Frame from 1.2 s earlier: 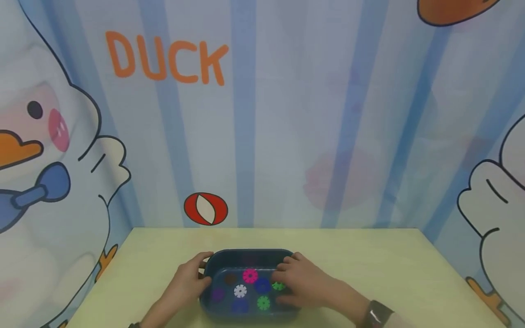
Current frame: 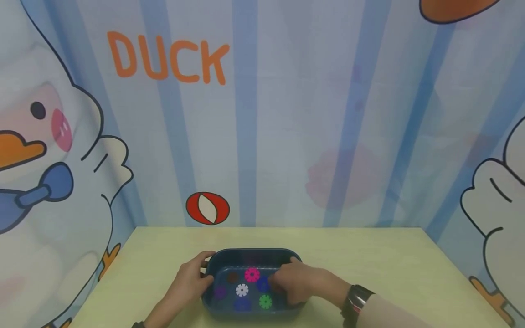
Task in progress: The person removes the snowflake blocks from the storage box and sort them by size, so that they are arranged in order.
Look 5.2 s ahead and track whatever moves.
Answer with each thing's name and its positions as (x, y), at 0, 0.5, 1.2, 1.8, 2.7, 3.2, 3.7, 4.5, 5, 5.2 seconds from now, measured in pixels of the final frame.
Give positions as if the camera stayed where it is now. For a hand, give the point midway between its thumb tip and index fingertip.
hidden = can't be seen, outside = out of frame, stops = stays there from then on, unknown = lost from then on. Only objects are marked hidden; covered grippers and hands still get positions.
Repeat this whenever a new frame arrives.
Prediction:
light blue snowflake block: hidden (283, 273) (313, 261) (322, 277) (318, 284) stops
green snowflake block: (280, 282) (280, 282) (280, 282) (280, 282) (280, 282) (280, 282) (280, 282) (279, 276) (292, 261) (301, 263)
right hand: (285, 284) (280, 267) (307, 253) (317, 267) (302, 256) (283, 261) (280, 271) (277, 268) (286, 254) (294, 256)

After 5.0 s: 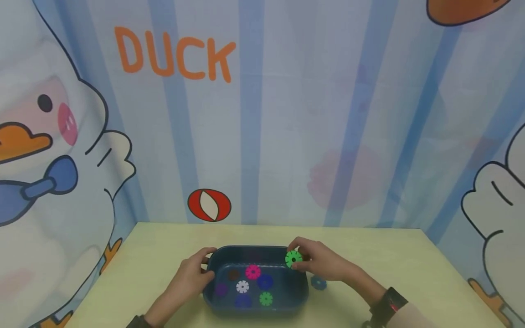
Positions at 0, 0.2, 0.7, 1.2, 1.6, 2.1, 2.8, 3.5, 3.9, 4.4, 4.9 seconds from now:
green snowflake block: (294, 260) (302, 262) (322, 266) (335, 277) (336, 280) stops
right hand: (287, 253) (295, 254) (315, 257) (326, 266) (328, 269) (327, 272) (307, 255) (272, 258) (263, 268) (263, 274) (265, 267)

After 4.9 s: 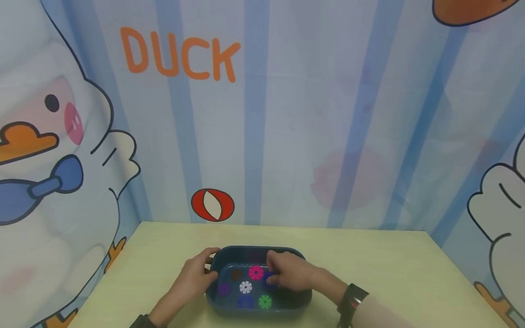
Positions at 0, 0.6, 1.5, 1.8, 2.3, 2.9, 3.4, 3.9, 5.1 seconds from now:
dark blue snowflake block: (269, 277) (285, 264) (339, 274) (350, 275) (356, 285) stops
right hand: (268, 268) (282, 258) (328, 261) (340, 263) (345, 272) (343, 272) (324, 260) (301, 253) (258, 263)

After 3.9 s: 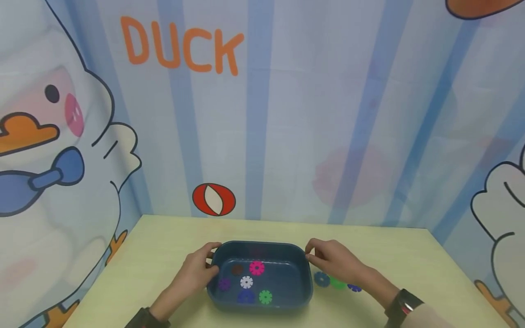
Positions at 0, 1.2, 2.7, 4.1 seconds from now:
pink snowflake block: (257, 268) (257, 268) (266, 261) (317, 261)
right hand: (302, 250) (259, 258) (262, 255) (309, 253)

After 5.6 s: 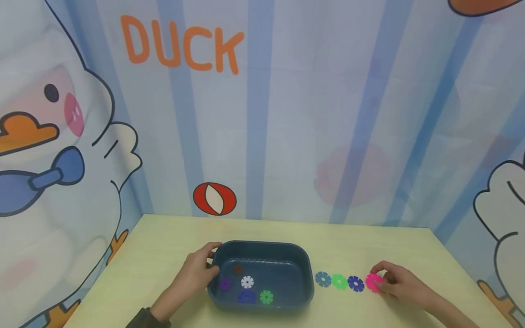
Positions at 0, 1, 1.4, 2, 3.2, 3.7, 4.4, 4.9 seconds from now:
right hand: (365, 270) (355, 256) (335, 253) (307, 253) (252, 281) (246, 287) (247, 287) (251, 284)

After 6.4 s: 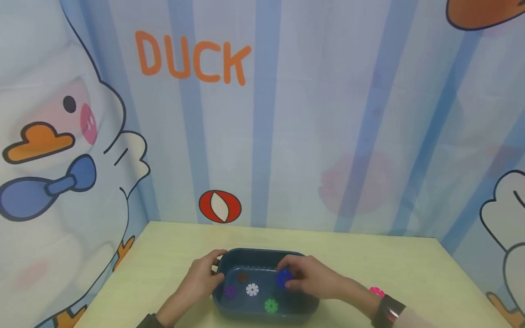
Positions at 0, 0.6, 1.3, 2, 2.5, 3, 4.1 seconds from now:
dark blue snowflake block: (285, 279) (311, 269) (343, 270) (365, 276) (381, 284) (392, 288) (396, 295)
right hand: (279, 271) (303, 260) (333, 261) (353, 266) (368, 273) (379, 277) (383, 282)

